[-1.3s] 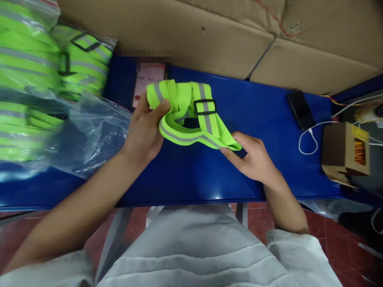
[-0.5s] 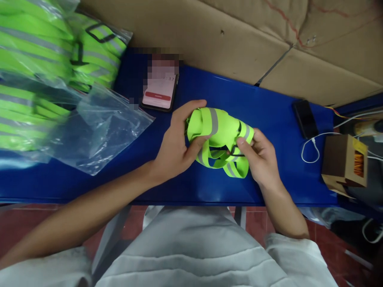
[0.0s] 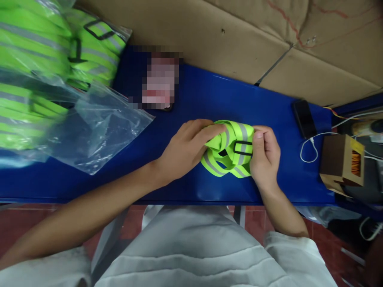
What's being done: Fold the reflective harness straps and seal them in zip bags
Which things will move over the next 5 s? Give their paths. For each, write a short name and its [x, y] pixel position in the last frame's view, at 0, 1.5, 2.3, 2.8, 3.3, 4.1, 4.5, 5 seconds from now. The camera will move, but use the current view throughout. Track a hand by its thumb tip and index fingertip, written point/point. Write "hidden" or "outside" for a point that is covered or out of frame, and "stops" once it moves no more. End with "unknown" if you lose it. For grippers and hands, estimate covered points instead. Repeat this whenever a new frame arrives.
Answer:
neon green reflective harness: [227, 147] [215, 155] [225, 150] [226, 152] [220, 158] [221, 158] [219, 153] [222, 153]
left hand: [203, 140]/[223, 129] [219, 148]/[213, 133] [227, 159]/[222, 132] [225, 170]/[222, 146] [218, 175]/[236, 174] [218, 163]/[229, 151] [229, 163]/[223, 145] [221, 155]/[215, 138]
right hand: [256, 133]/[245, 134] [213, 159]/[218, 136] [229, 146]/[227, 131] [235, 140]/[225, 143] [220, 146]/[208, 147] [221, 176]/[211, 142] [221, 175]/[226, 129] [211, 162]/[226, 136]

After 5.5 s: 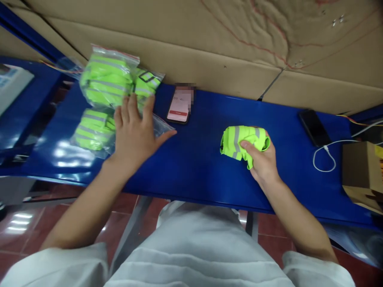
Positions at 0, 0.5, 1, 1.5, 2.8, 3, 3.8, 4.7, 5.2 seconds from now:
neon green reflective harness: [244, 143] [233, 149] [231, 159] [244, 148] [200, 161] [193, 163] [201, 156] [204, 155] [205, 153]
clear zip bag: [147, 132] [176, 157] [191, 161] [203, 153] [195, 164] [192, 166] [198, 158] [203, 156] [202, 152]
left hand: [181, 135]/[161, 99] [207, 165]/[208, 134] [220, 176]/[226, 145] [225, 170]/[235, 133] [217, 166]/[240, 158] [219, 171]/[242, 165] [181, 116]/[181, 107] [216, 169]/[227, 148] [220, 166]/[220, 135]
right hand: [237, 143]/[247, 132] [227, 149]/[236, 137] [224, 163]/[229, 144] [240, 146]/[243, 134] [220, 171]/[215, 169] [219, 178]/[209, 179] [218, 155]/[216, 143] [216, 162]/[219, 160] [225, 158]/[219, 154]

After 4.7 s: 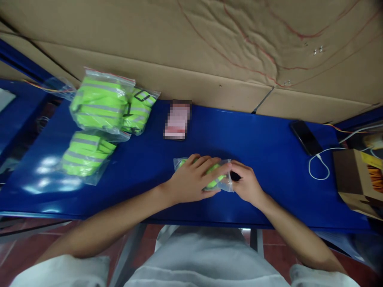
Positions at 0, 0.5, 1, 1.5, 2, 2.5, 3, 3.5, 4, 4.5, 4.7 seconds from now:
neon green reflective harness: [205, 173] [206, 172] [186, 195] [190, 186] [191, 183] [192, 185] [195, 194] [195, 195] [196, 199] [197, 200] [198, 204]
clear zip bag: [203, 174] [203, 171] [187, 195] [190, 186] [191, 182] [194, 183] [198, 193] [198, 194] [198, 197] [199, 199] [200, 202]
left hand: [218, 186]/[228, 165] [223, 185]/[220, 152] [213, 186]/[212, 175] [208, 160]/[205, 151] [211, 156]/[207, 159] [212, 158]/[208, 163] [215, 167]/[213, 171] [216, 167]/[214, 173] [216, 168]/[213, 175] [215, 170]/[215, 177] [215, 172]/[214, 180]
right hand: [218, 180]/[220, 178] [227, 176]/[221, 171] [219, 198]/[205, 190] [221, 181]/[225, 177] [222, 173]/[223, 175] [221, 177]/[220, 176] [219, 179]/[219, 178] [218, 178]/[219, 177] [217, 178]/[218, 178] [216, 178]/[219, 179] [215, 178]/[220, 181]

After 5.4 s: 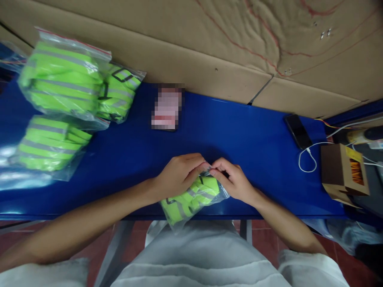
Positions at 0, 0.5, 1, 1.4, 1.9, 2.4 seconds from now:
neon green reflective harness: [190, 198] [190, 195] [189, 190] [189, 186] [186, 176] [202, 161]
clear zip bag: [192, 196] [192, 193] [191, 188] [190, 183] [188, 171] [207, 156]
left hand: [207, 165]/[204, 174] [203, 159]/[202, 167] [200, 154]/[200, 162] [197, 149]/[197, 159] [190, 135]/[189, 151] [213, 177]/[206, 137]
right hand: [211, 172]/[212, 174] [212, 172]/[210, 169] [212, 171]/[210, 168] [214, 170]/[209, 166] [220, 164]/[216, 164] [236, 155]/[232, 160]

